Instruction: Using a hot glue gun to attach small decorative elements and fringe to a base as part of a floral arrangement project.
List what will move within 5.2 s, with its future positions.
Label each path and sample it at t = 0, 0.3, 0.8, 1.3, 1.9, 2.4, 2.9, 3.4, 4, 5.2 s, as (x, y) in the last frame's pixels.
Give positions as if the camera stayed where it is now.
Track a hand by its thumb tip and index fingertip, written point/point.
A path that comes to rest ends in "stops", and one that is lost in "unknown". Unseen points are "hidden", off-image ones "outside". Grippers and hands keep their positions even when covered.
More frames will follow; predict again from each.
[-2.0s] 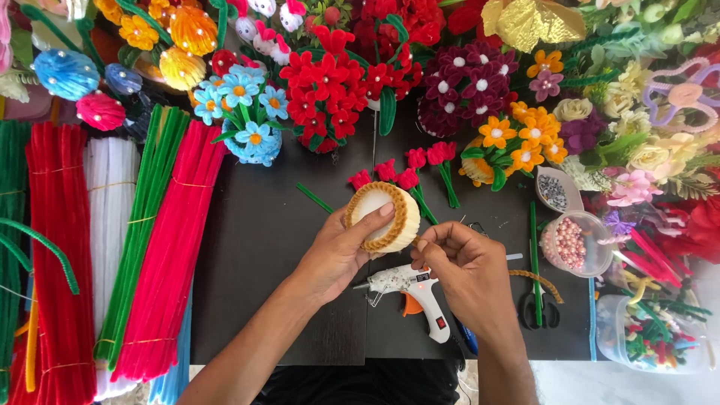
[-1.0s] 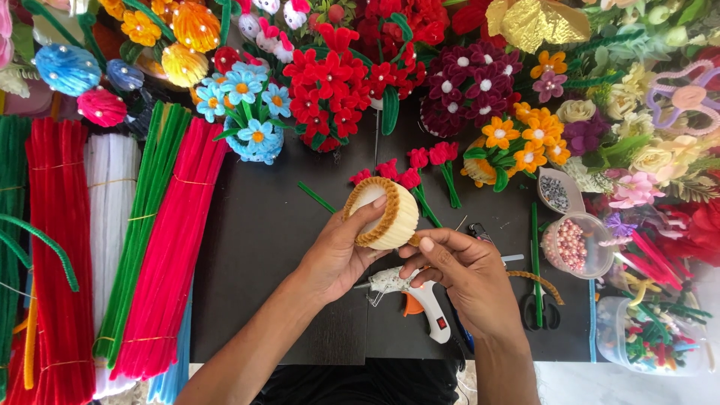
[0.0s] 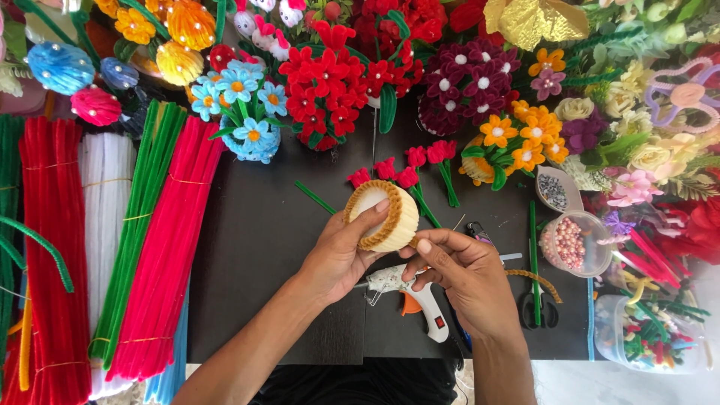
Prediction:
left hand: (386, 205)/(398, 206) (385, 207)/(396, 206) (384, 207)/(395, 206) (386, 209)/(396, 209) (384, 208)/(394, 208) (382, 208)/(394, 204) (381, 208)/(396, 205) (382, 208)/(396, 206) (382, 208)/(396, 204) (368, 205)/(397, 208)

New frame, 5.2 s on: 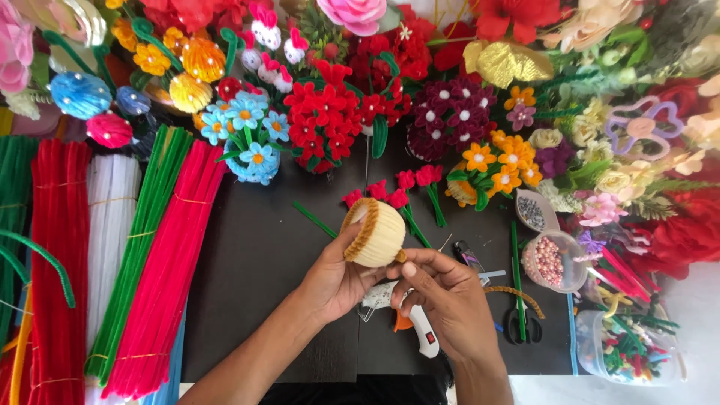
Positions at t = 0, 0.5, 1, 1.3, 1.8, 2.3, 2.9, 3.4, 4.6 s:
small brown pipe-cleaner piece: (401, 256) (403, 258) (404, 262) (405, 266) (406, 270) (403, 261) stops
left hand: (362, 222)/(388, 226) (365, 226)/(393, 230) (366, 228)/(399, 238) (368, 230)/(399, 237) (367, 232)/(399, 237) (363, 226)/(386, 225) (369, 224)/(380, 221) (374, 228)/(379, 229) (379, 229)/(383, 234)
right hand: (407, 266)/(393, 258) (407, 263)/(396, 262) (407, 263)/(398, 262) (409, 264)/(400, 265) (408, 266)/(403, 269) (427, 258)/(425, 265) (408, 264)/(399, 260) (409, 261)/(397, 262) (410, 266)/(402, 267)

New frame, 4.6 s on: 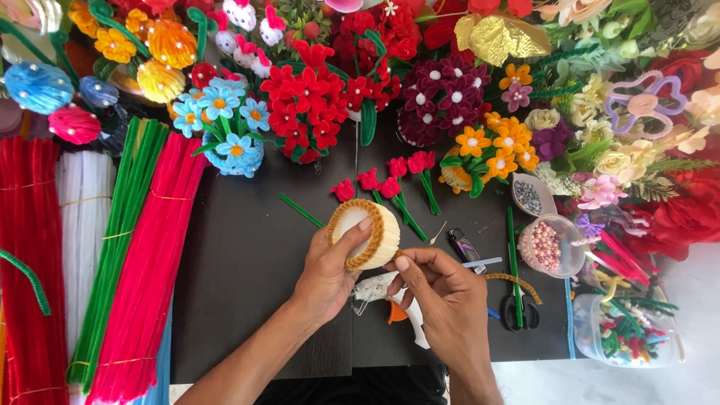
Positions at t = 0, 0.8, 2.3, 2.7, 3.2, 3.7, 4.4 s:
cream pipe-cleaner basket with brown rim: (363, 235) (361, 233) (306, 212) (307, 215) (305, 221) (305, 219) (330, 230)
small brown pipe-cleaner piece: (397, 255) (396, 255) (331, 239) (332, 247) (327, 253) (327, 252) (353, 263)
left hand: (368, 223)/(373, 227) (365, 221)/(372, 222) (290, 185)/(318, 202) (297, 185)/(323, 208) (301, 187)/(330, 208) (299, 185)/(332, 196) (331, 202)/(346, 220)
right hand: (401, 261)/(392, 261) (400, 264)/(390, 258) (380, 260)/(377, 254) (348, 249)/(349, 239) (352, 262)/(359, 257) (363, 240)/(367, 239) (377, 235)/(380, 242)

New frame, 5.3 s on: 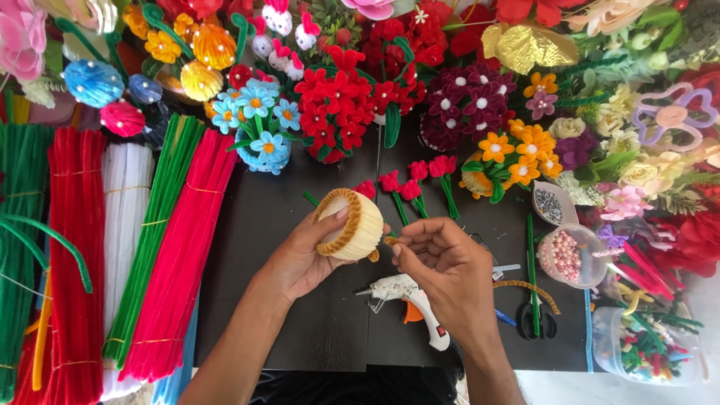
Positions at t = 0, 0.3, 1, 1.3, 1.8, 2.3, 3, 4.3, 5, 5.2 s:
cream pipe-cleaner basket with brown rim: (349, 225) (353, 231) (353, 235) (356, 235) (355, 235) (351, 233) (353, 233) (313, 250) stops
small brown pipe-cleaner piece: (390, 241) (392, 242) (393, 246) (394, 245) (393, 246) (390, 240) (391, 240) (388, 255) (402, 260) (402, 259)
left hand: (347, 210)/(370, 204) (352, 221)/(363, 214) (358, 230)/(367, 220) (361, 231)/(368, 220) (360, 231)/(368, 219) (360, 228)/(363, 213) (365, 229)/(364, 213) (357, 261)/(344, 239) (396, 267)/(398, 262) (397, 267)/(398, 264)
right hand: (397, 248)/(402, 238) (393, 248)/(401, 234) (393, 253)/(399, 233) (393, 250)/(397, 230) (401, 246)/(397, 230) (395, 245)/(388, 246) (395, 243)/(389, 245) (399, 257)/(393, 264) (409, 268)/(407, 265) (410, 267)/(410, 269)

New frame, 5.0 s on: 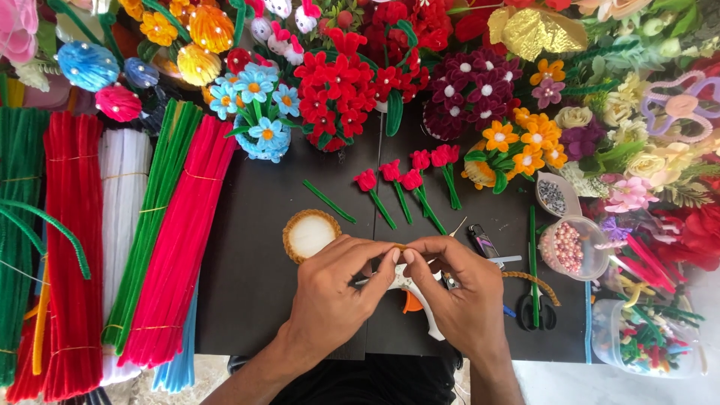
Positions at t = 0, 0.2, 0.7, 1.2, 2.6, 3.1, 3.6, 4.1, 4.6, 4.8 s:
white hot glue gun: (407, 281) (407, 281) (407, 281) (407, 281) (407, 281) (407, 281) (409, 281) (515, 284) (491, 284) (484, 288)
small brown pipe-cleaner piece: (401, 247) (401, 247) (399, 245) (400, 245) (412, 262) (352, 271) (323, 277) (417, 248) (425, 234) (424, 233)
left hand: (395, 255)/(397, 250) (395, 255)/(397, 251) (396, 252)/(396, 251) (394, 252)/(396, 253) (408, 275)/(415, 264) (346, 274)/(353, 279) (315, 283)/(323, 284) (411, 252)/(418, 258) (421, 240)/(428, 248) (420, 240)/(425, 248)
right hand: (408, 256)/(406, 253) (409, 256)/(409, 257) (405, 253)/(408, 258) (405, 255)/(409, 258) (418, 268)/(406, 280) (415, 324)/(439, 294) (423, 316)/(432, 304) (508, 311)/(489, 291) (482, 302)/(474, 291) (473, 310)/(477, 299)

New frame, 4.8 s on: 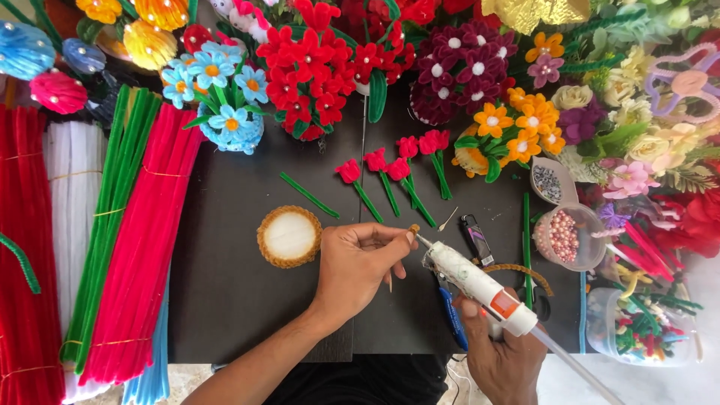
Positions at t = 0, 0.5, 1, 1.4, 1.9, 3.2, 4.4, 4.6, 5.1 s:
right hand: (467, 308)/(472, 295) (465, 306)/(489, 290) stops

